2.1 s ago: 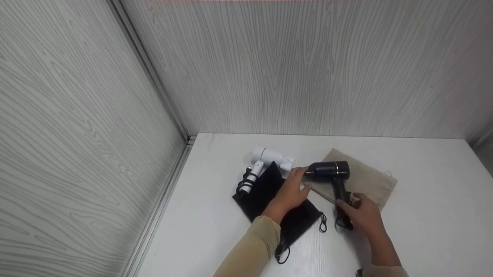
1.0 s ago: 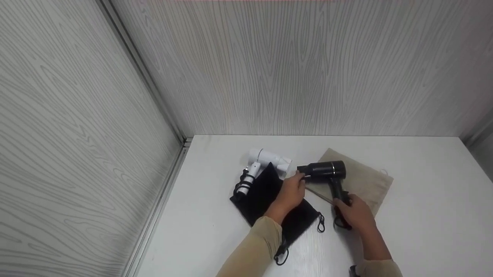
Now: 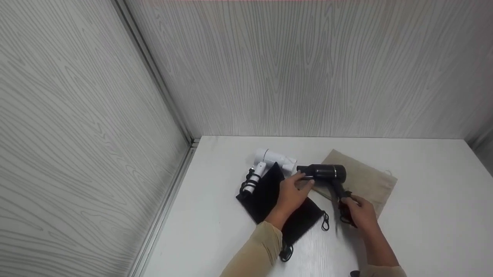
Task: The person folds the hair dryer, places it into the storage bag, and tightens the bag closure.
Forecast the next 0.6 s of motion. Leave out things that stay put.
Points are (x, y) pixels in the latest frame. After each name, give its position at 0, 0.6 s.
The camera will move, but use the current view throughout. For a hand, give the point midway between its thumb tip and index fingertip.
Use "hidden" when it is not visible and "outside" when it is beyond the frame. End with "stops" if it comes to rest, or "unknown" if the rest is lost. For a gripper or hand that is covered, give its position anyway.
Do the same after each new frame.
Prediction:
left hand: (306, 173) (293, 168)

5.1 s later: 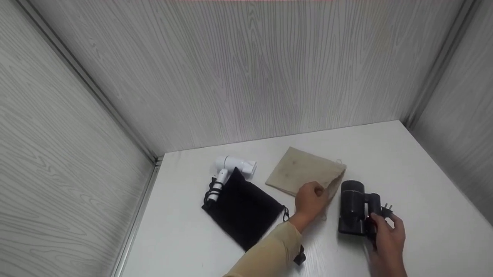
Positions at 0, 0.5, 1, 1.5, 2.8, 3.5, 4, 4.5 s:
black hair dryer: (357, 208) (340, 209) (326, 211) (320, 213) (321, 204) (312, 200) stops
beige drawstring bag: (305, 173) (299, 174) (296, 175) (292, 177) (288, 178) (284, 179) (277, 180) (258, 195)
left hand: (322, 188) (315, 185) (309, 185) (310, 186) (311, 186) (301, 179) stops
right hand: (377, 206) (359, 206) (341, 203) (328, 201) (315, 197) (310, 197) (308, 192) (313, 193)

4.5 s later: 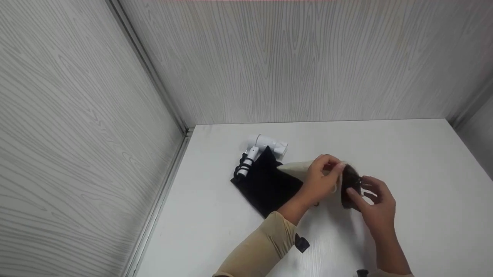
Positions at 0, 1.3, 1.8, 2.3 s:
black hair dryer: (350, 185) (340, 178) (334, 179) (329, 178)
beige drawstring bag: (310, 170) (329, 186) (326, 188) (325, 190)
left hand: (341, 163) (317, 150) (307, 148) (302, 154)
right hand: (352, 179) (361, 183) (362, 177) (360, 175)

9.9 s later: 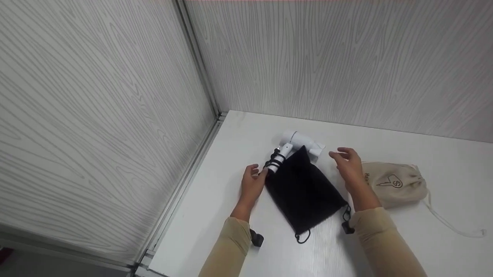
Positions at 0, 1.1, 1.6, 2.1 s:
left hand: (259, 163) (265, 162) (266, 166) (267, 168)
right hand: (331, 147) (315, 142) stops

